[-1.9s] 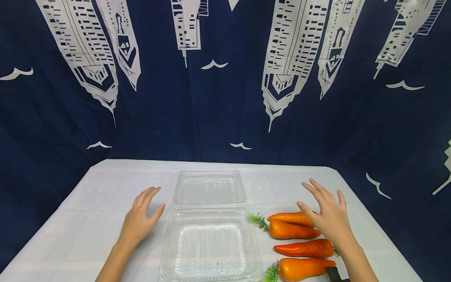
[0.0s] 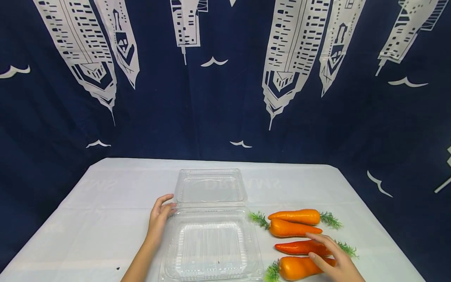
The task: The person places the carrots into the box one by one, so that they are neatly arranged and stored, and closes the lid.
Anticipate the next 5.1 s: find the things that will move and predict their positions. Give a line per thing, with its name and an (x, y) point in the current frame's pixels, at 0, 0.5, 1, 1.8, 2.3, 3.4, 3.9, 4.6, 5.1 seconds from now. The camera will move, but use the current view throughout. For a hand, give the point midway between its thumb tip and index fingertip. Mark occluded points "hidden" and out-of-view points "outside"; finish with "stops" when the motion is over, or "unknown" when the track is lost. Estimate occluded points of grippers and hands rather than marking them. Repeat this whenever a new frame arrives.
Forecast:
orange carrot with green top: (304, 268) (304, 268) (304, 268) (304, 269) (305, 269) (316, 257) (304, 244) (270, 234) (242, 229)
right hand: (310, 240) (308, 254) (303, 263) (302, 269) (307, 269) (322, 257) (311, 249) (278, 234) (252, 229)

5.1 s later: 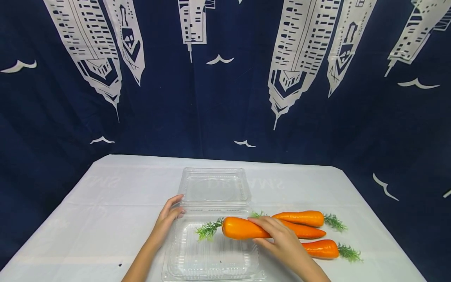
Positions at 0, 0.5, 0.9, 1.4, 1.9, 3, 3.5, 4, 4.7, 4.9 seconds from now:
orange carrot with green top: (246, 230) (228, 220) (221, 219) (217, 222) stops
right hand: (256, 230) (237, 221) (230, 218) (226, 220) (224, 222) (226, 222) (227, 221) (232, 217) (253, 210) (264, 211)

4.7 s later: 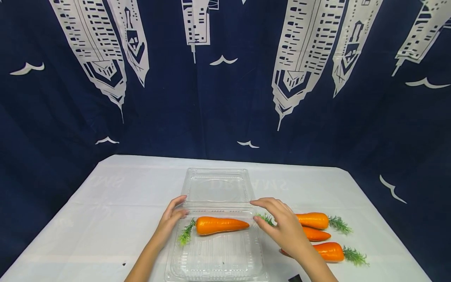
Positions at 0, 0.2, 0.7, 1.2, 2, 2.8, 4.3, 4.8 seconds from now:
red-orange carrot with green top: (321, 251) (321, 251) (321, 251) (321, 251) (321, 251) (315, 257) (316, 251) (308, 236)
right hand: (257, 211) (268, 213) (291, 227) (311, 234) (325, 244) (319, 253) (323, 251) (316, 238)

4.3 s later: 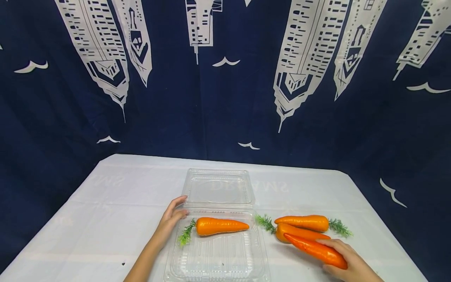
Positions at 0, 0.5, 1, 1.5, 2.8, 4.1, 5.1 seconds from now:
red-orange carrot with green top: (318, 251) (310, 237) (284, 228) (254, 223) (219, 237) (217, 240) (216, 243)
right hand: (322, 253) (316, 240) (290, 231) (263, 226) (226, 236) (230, 238) (228, 243)

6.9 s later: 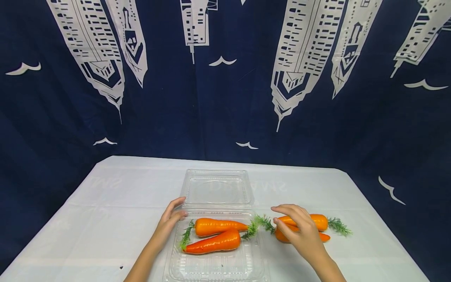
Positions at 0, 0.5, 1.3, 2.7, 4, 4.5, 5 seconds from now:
right hand: (278, 216) (303, 224) (312, 233) (307, 242) (306, 239) (306, 237) (309, 234)

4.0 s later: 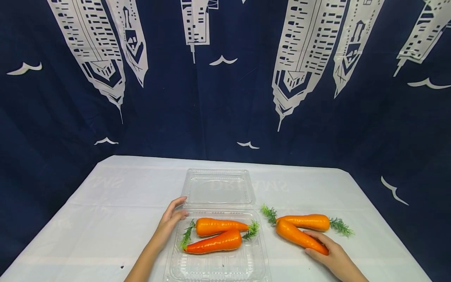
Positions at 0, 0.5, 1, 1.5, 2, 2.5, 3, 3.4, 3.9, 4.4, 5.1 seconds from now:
orange carrot with green top: (300, 237) (299, 236) (301, 232) (302, 227) (298, 226) (289, 225) (277, 229) (265, 234) (247, 241) (229, 246) (216, 252)
right hand: (307, 240) (308, 238) (310, 234) (310, 230) (307, 229) (300, 230) (288, 234) (275, 238) (258, 243) (241, 248) (228, 253)

